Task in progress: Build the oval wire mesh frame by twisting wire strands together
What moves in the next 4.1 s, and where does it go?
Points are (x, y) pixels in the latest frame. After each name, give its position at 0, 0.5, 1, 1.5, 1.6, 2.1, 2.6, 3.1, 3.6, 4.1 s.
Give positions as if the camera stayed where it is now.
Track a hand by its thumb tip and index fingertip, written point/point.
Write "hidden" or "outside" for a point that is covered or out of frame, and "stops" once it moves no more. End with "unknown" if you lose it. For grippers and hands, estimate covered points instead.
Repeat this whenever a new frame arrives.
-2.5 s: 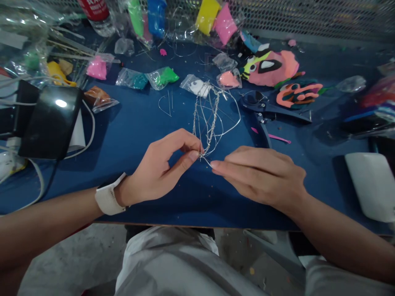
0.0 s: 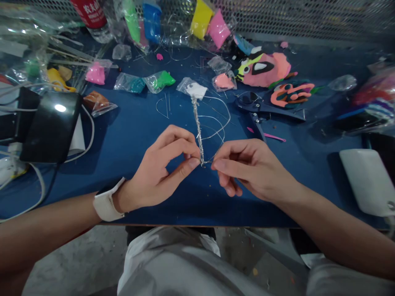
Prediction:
oval wire mesh frame: (201, 129) (220, 134) (224, 136) (216, 140) (218, 142) (223, 146) (216, 145) (215, 150) (223, 151) (210, 164)
left hand: (196, 158)/(199, 161) (202, 163)/(195, 175) (200, 168)/(203, 158) (198, 174)/(195, 174) (201, 177)/(199, 178) (203, 164)/(197, 176) (190, 174)/(204, 179) (193, 173)/(204, 176) (200, 171)/(204, 182) (191, 171)/(198, 179)
right hand: (208, 168)/(218, 171) (217, 172)/(214, 181) (216, 165)/(221, 176) (218, 170)/(216, 182) (219, 173)/(213, 185) (221, 185)/(213, 187) (221, 171)/(221, 181) (222, 174)/(220, 186) (224, 195)/(217, 195) (219, 165)/(217, 175)

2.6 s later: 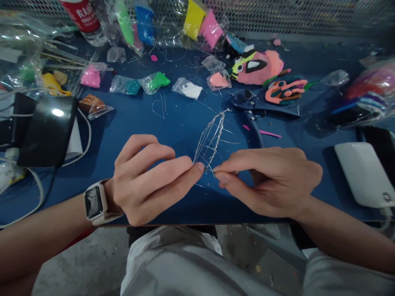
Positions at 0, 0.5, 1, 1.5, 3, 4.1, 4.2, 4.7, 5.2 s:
oval wire mesh frame: (210, 143) (210, 148) (218, 148) (206, 162) (210, 153) (229, 128) (210, 129) (211, 128) (222, 121)
left hand: (186, 172)/(200, 177) (189, 171)/(200, 174) (195, 169)/(200, 180) (187, 169)/(195, 177) (191, 163)/(196, 167) unknown
right hand: (216, 169)/(217, 178) (217, 171)/(216, 183) (221, 192)/(213, 193) (214, 163)/(213, 173) (215, 169)/(214, 172) (218, 159)/(230, 171) (213, 160)/(226, 172) (209, 160)/(221, 168) (213, 161)/(215, 175)

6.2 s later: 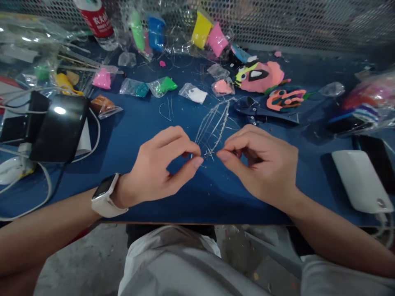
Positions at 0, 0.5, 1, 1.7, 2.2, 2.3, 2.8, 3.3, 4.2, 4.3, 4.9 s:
oval wire mesh frame: (213, 128) (200, 159) (197, 177) (192, 189) (192, 186) (193, 186) (193, 216) (188, 228) (196, 209) (197, 211) (195, 216)
left hand: (199, 155)/(199, 159) (201, 163)/(212, 166) (201, 171)/(208, 174) (203, 179)/(209, 178) (201, 179)/(210, 177) (202, 180)/(211, 178) (204, 181)/(212, 174) (205, 177)/(209, 181) (206, 179)/(208, 172) (207, 181)/(209, 172) (202, 181)/(212, 174)
right hand: (214, 152)/(221, 160) (209, 174)/(223, 174) (211, 174)/(219, 178) (218, 173)/(221, 182) (212, 187)/(210, 190) (212, 190)/(214, 192) (212, 182)/(217, 186) (216, 175)/(214, 187) (208, 180)/(219, 182) (208, 182)/(219, 182) (213, 176)/(222, 181)

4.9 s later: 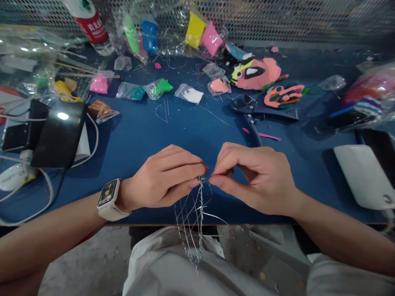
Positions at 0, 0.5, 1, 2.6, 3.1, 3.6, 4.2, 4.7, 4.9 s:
oval wire mesh frame: (191, 218) (214, 200) (210, 177) (190, 147) (189, 141) (198, 148) (192, 146) (190, 154) (193, 148)
left hand: (197, 182)/(208, 175) (207, 187)/(200, 182) (210, 187)/(200, 182) (193, 168)/(195, 174) (192, 162)/(188, 172) (184, 163)/(191, 165) (169, 131)/(176, 128) (149, 119)/(163, 122) (151, 119)/(159, 112)
right hand: (208, 177)/(217, 182) (209, 179)/(218, 182) (217, 178)/(216, 190) unknown

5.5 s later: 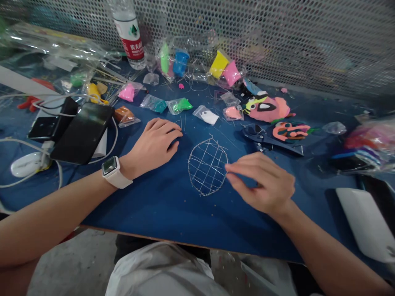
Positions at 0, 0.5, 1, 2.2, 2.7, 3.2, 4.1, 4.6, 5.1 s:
left hand: (178, 140)/(183, 138) (187, 165)/(193, 158) (194, 171)/(205, 156) (195, 172)/(202, 154) (194, 172)/(204, 151) (189, 166)/(193, 165) (192, 170)/(189, 174) stops
right hand: (227, 172)/(222, 170) (234, 152)/(226, 143) (233, 153)/(226, 146) (231, 154)/(224, 145) (232, 155)/(226, 145) (234, 153)/(227, 146) (202, 110)/(197, 107) (204, 109)/(204, 114) (207, 112)/(207, 116)

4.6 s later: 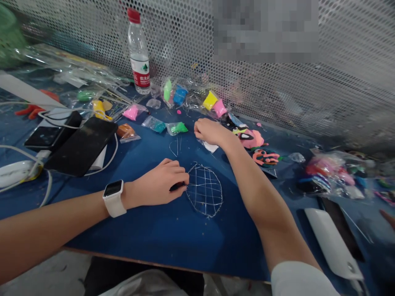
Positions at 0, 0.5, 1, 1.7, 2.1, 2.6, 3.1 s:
thin wire strand: (195, 132) (196, 132) (200, 116) (211, 167) (224, 164) (219, 161) (217, 160)
left hand: (185, 186)/(182, 190) (184, 186)/(183, 188) (185, 186)/(185, 189) (178, 171)/(179, 176) (180, 173)/(181, 177) stops
right hand: (198, 132)/(197, 137) (200, 135)/(199, 138) (201, 118)/(204, 121) (217, 168)/(213, 168) (233, 165)/(227, 166) (227, 161)/(224, 162) (227, 161)/(221, 163)

